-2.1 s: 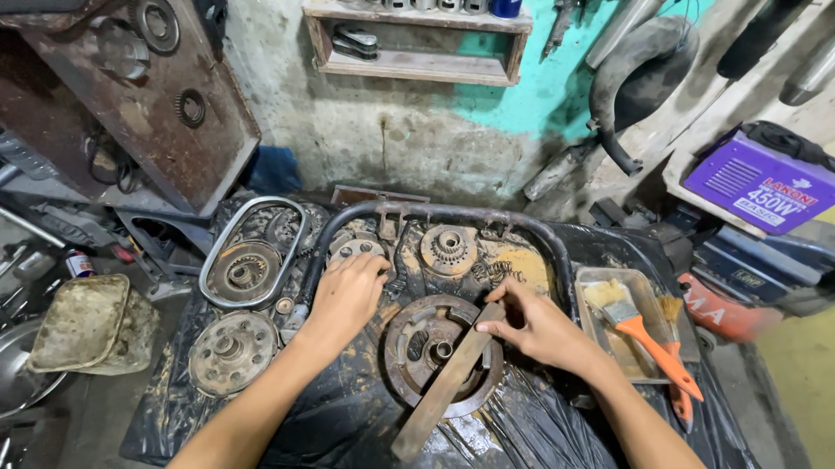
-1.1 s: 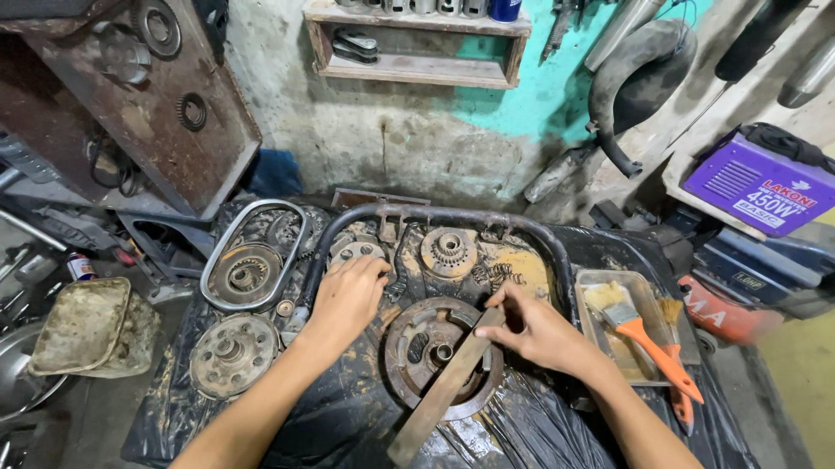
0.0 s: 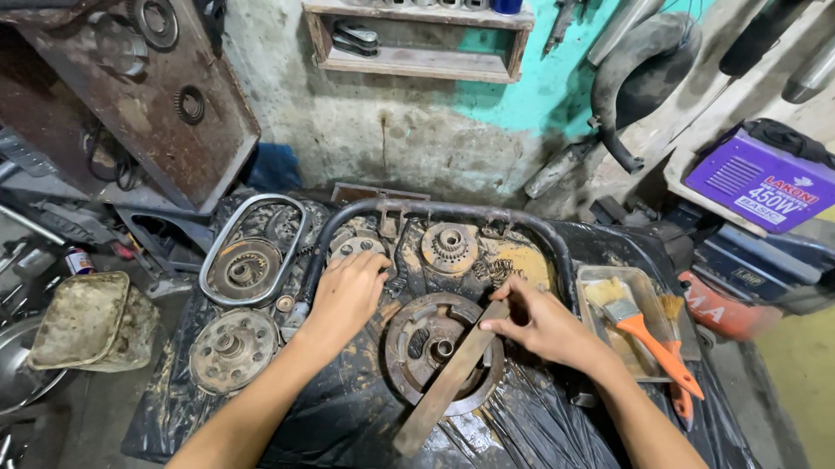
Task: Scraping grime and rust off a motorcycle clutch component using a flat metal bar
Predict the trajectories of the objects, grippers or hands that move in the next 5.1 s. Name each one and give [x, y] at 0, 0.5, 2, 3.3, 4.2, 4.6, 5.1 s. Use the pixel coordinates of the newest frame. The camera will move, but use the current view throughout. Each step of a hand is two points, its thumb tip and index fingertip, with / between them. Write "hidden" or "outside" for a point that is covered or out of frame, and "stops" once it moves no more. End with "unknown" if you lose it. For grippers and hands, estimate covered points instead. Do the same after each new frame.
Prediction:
flat rusty metal bar: [451, 379] [450, 384] [466, 357] [468, 353] [462, 361] stops
right hand: [487, 329]/[495, 302] [484, 327]/[492, 303] [502, 310]/[507, 286] [499, 310]/[496, 285] [507, 322]/[504, 300] [496, 319]/[493, 291] [491, 324]/[492, 293]

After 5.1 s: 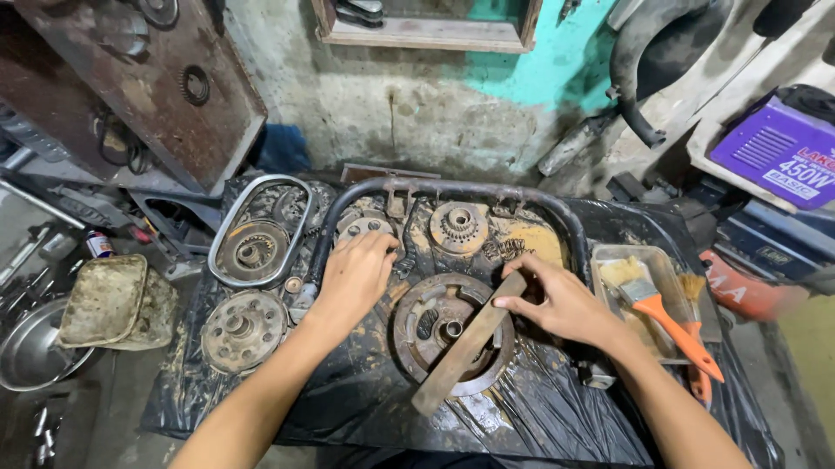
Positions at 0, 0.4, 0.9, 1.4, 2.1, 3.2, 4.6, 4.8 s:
flat rusty metal bar: [470, 343] [472, 340] [470, 344] [464, 352] [478, 336] [477, 340] [467, 356] [487, 328]
right hand: [501, 304]/[502, 273] [500, 301]/[500, 272] [496, 300]/[495, 268] [492, 304]/[489, 274] [510, 295]/[511, 266] [510, 300]/[511, 273] [496, 310]/[492, 281] [520, 288]/[522, 258]

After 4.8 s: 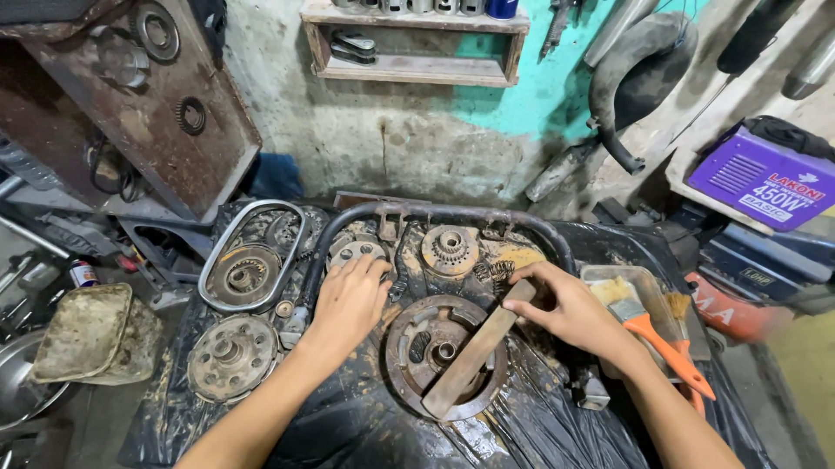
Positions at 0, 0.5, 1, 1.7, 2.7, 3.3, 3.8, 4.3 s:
flat rusty metal bar: [479, 349] [474, 353] [458, 372] [466, 367] [460, 371] [465, 361] [454, 378] [453, 380]
right hand: [510, 308]/[511, 278] [504, 311]/[507, 283] [487, 323]/[485, 299] [494, 324]/[495, 295] [491, 327]/[490, 301] [497, 318]/[497, 292] [485, 331]/[482, 301] [481, 331]/[477, 301]

